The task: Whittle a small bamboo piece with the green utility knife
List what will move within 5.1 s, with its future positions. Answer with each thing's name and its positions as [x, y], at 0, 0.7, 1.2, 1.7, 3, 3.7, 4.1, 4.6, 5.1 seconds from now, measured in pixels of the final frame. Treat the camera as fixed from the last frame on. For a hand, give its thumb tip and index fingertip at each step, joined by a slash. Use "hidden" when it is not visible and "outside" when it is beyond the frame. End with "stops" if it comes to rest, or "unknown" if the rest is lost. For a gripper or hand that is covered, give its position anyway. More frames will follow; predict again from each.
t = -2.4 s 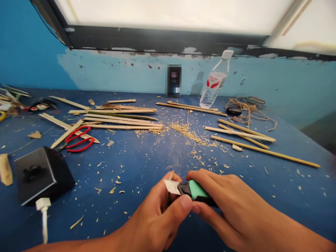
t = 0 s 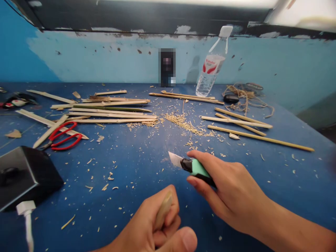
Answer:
green and black utility knife: [196, 168] [197, 202] [195, 204] [192, 208] [204, 178] [193, 214] [193, 208] [191, 213] [190, 202]
small pointed bamboo piece: [162, 213] [168, 216] [166, 217] [163, 221] [170, 216] [167, 217] [162, 218] [167, 216] [163, 210]
left hand: [199, 234]/[166, 228] [175, 213]/[179, 230] [194, 224]/[181, 225] [190, 212]/[178, 230] [174, 189]/[177, 218] [189, 221]/[179, 231] [190, 215]/[183, 231] [193, 216]/[181, 236] [182, 195]/[179, 214]
right hand: [192, 174]/[187, 155] [202, 215]/[190, 186] [199, 219]/[192, 203] [195, 229]/[190, 208] [199, 189]/[193, 169] [196, 234]/[188, 209] [195, 228]/[188, 203] [194, 228]/[185, 205] [189, 213]/[182, 190]

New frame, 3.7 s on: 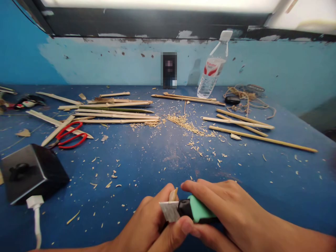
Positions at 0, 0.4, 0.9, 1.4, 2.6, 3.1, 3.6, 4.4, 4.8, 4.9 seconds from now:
green and black utility knife: [194, 209] [195, 204] [193, 207] [192, 199] [196, 205] [192, 207] [191, 205] [191, 209] stops
small pointed bamboo piece: [169, 211] [164, 213] [169, 211] [165, 205] [166, 218] [168, 216] [161, 210] [158, 213] [162, 214] [162, 215]
left hand: [191, 214]/[181, 226] [192, 209]/[185, 226] [194, 210]/[183, 231] [184, 191]/[181, 211] [195, 215]/[180, 224] [196, 218]/[181, 224] [187, 206]/[187, 207] [195, 232]/[167, 224] [193, 218]/[184, 223] [194, 217]/[184, 223]
right hand: [198, 226]/[189, 206] [197, 221]/[190, 200] [195, 219]/[187, 202] [190, 208]/[184, 188] [195, 219]/[192, 203] [196, 227]/[188, 202] [189, 220]/[182, 185] [190, 224]/[182, 190] stops

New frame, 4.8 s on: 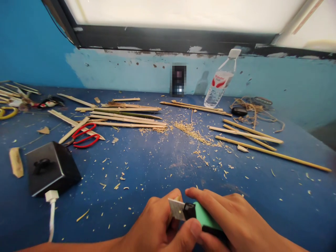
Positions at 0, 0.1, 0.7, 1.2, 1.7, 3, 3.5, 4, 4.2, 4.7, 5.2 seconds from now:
green and black utility knife: [201, 215] [201, 217] [202, 216] [209, 192] [210, 205] [201, 206] [208, 201] [203, 216] [203, 220] [204, 220] [210, 183]
small pointed bamboo piece: [171, 220] [171, 221] [173, 219] [174, 208] [176, 211] [177, 209] [177, 207] [178, 221] [177, 224] [175, 224] [180, 206]
left hand: [202, 226]/[191, 233] [204, 226]/[191, 232] [203, 215]/[187, 240] [182, 203]/[176, 228] [186, 205]/[186, 224] [195, 200]/[192, 221] [183, 201]/[182, 221] [214, 240]/[194, 234] [212, 235]/[192, 233] [206, 225]/[189, 239] [192, 204]/[188, 228]
right hand: [199, 233]/[188, 198] [200, 232]/[188, 198] [204, 234]/[195, 196] [202, 198]/[195, 181] [209, 216]/[198, 190] [200, 214]/[195, 184] [207, 212]/[196, 185] [206, 230]/[195, 210] [200, 231]/[191, 209] [201, 229]/[190, 203] [205, 188]/[198, 172]

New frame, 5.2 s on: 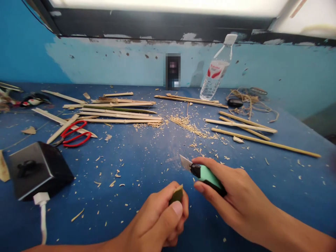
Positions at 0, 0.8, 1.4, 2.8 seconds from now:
green and black utility knife: [205, 175] [208, 194] [202, 204] [197, 211]
small pointed bamboo piece: [175, 200] [181, 204] [173, 211] [172, 213]
left hand: [187, 197]/[184, 220] [189, 203]/[191, 212] [199, 213]/[189, 223] [203, 219]/[183, 228]
right hand: [200, 180]/[193, 165] [206, 204]/[194, 177] [205, 217]/[191, 194] [196, 227]/[188, 210]

